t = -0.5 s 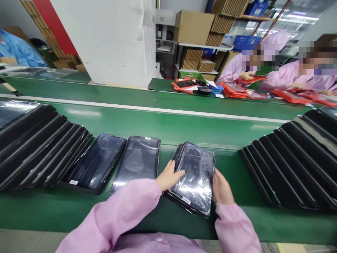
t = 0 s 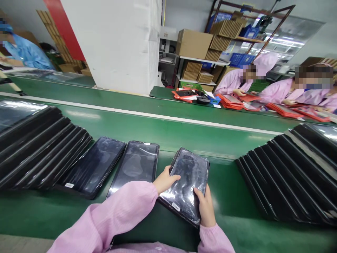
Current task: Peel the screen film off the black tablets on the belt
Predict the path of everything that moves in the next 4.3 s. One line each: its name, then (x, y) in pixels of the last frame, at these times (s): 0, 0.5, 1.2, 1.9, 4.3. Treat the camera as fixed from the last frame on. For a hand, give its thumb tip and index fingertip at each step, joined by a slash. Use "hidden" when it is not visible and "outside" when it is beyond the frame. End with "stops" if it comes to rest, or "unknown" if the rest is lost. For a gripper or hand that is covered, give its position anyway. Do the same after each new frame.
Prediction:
black tablet with white label: (136, 167) (136, 167) (141, 171) (142, 168) (136, 172)
stack of black tablets: (186, 184) (198, 181) (176, 181) (176, 181) (184, 179)
clear screen film: (136, 167) (136, 167) (141, 171) (142, 168) (136, 172)
wrinkled clear screen film: (186, 184) (197, 180) (193, 180) (189, 180) (184, 179)
left hand: (180, 177)/(172, 167) (191, 182)/(182, 167) (129, 191)/(129, 185) (149, 138)/(145, 140) (147, 252)/(159, 214)
right hand: (196, 185)/(200, 176) (208, 173)/(212, 165) (145, 143)/(149, 145) (144, 191)/(147, 183) (191, 177)/(201, 166)

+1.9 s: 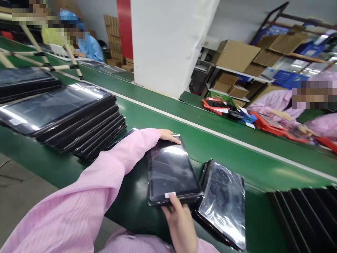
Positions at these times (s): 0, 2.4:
stack of black tablets: (223, 202) (206, 196)
wrinkled clear screen film: (224, 202) (207, 196)
left hand: (182, 143)/(175, 143) outside/(184, 225)
right hand: (174, 195)/(173, 187) (216, 197)/(226, 189)

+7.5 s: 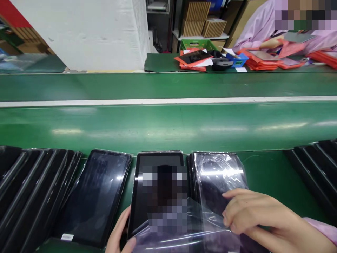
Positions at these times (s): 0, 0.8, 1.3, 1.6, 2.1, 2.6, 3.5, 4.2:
black tablet with white label: (160, 200) (159, 196) (158, 195) (158, 193) (159, 197) stops
clear screen film: (182, 228) (159, 217) (145, 208) (144, 201) (141, 201) (146, 198) (141, 189) (146, 197)
left hand: (131, 231)/(130, 206) (134, 226)/(129, 199) (135, 227)/(130, 198) (134, 226)/(130, 198) (132, 232)/(127, 212) (133, 241)/(140, 227) (125, 237)/(135, 222) (130, 247)/(135, 221)
right hand: (235, 226)/(234, 241) (165, 166)/(152, 161) (159, 152)/(153, 150) (162, 148)/(156, 146) (164, 147)/(159, 142) (178, 168)/(180, 147) outside (199, 236)/(190, 218)

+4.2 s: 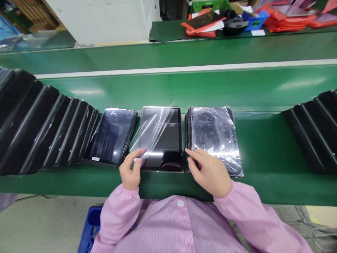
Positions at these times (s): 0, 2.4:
clear screen film: (151, 134) (158, 139)
left hand: (140, 159)/(143, 149) (134, 150)/(137, 151)
right hand: (190, 158)/(185, 151) (208, 183)/(206, 121)

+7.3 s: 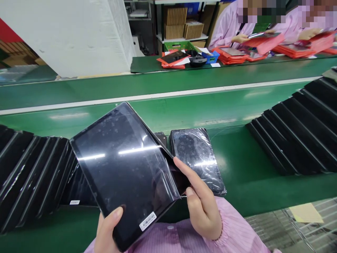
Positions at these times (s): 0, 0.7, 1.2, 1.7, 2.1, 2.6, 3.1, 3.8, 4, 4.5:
black tablet with white label: (129, 174) (135, 175) (138, 177) (140, 171) (143, 172) (144, 169) (143, 165) stops
clear screen film: hidden (133, 176) (137, 177) (140, 171) (143, 172) (144, 169) (143, 165) stops
wrinkled clear screen film: (197, 159) (197, 159) (197, 159) (197, 159) (197, 159) (197, 159) (197, 159) (192, 163) (192, 165) (207, 166)
right hand: (186, 189)/(179, 160) (187, 188)/(178, 160) (184, 190)/(179, 163) (161, 179)/(158, 162) (159, 182)/(160, 167) (156, 199)/(163, 168) (169, 199)/(168, 166) (202, 133)/(200, 129) (199, 136)/(196, 134) (214, 137)/(220, 141)

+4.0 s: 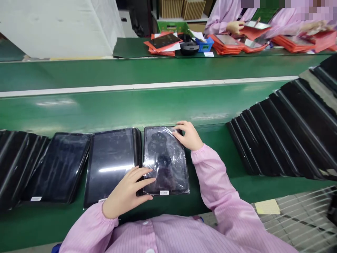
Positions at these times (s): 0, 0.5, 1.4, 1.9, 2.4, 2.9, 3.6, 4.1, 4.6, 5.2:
wrinkled clear screen film: (166, 162) (177, 165) (186, 162) (185, 165) (182, 170) (165, 163) (146, 166) (148, 168) (143, 155) (145, 151)
left hand: (150, 194)/(155, 179) (144, 186)/(139, 158) (142, 178)/(147, 153) (144, 180)/(144, 156) (145, 184)/(143, 155) (144, 170)/(147, 152) (143, 169)/(144, 155) (145, 178)/(155, 161) (142, 173)/(144, 157) (143, 174)/(148, 162)
right hand: (173, 133)/(171, 131) (184, 136)/(192, 140) (186, 137)/(195, 139) (197, 151)/(203, 153) (198, 154)/(200, 158) (179, 135)/(171, 122) (164, 126)/(158, 122) (164, 127)/(160, 125) (177, 130)/(178, 117) (211, 174)/(213, 167)

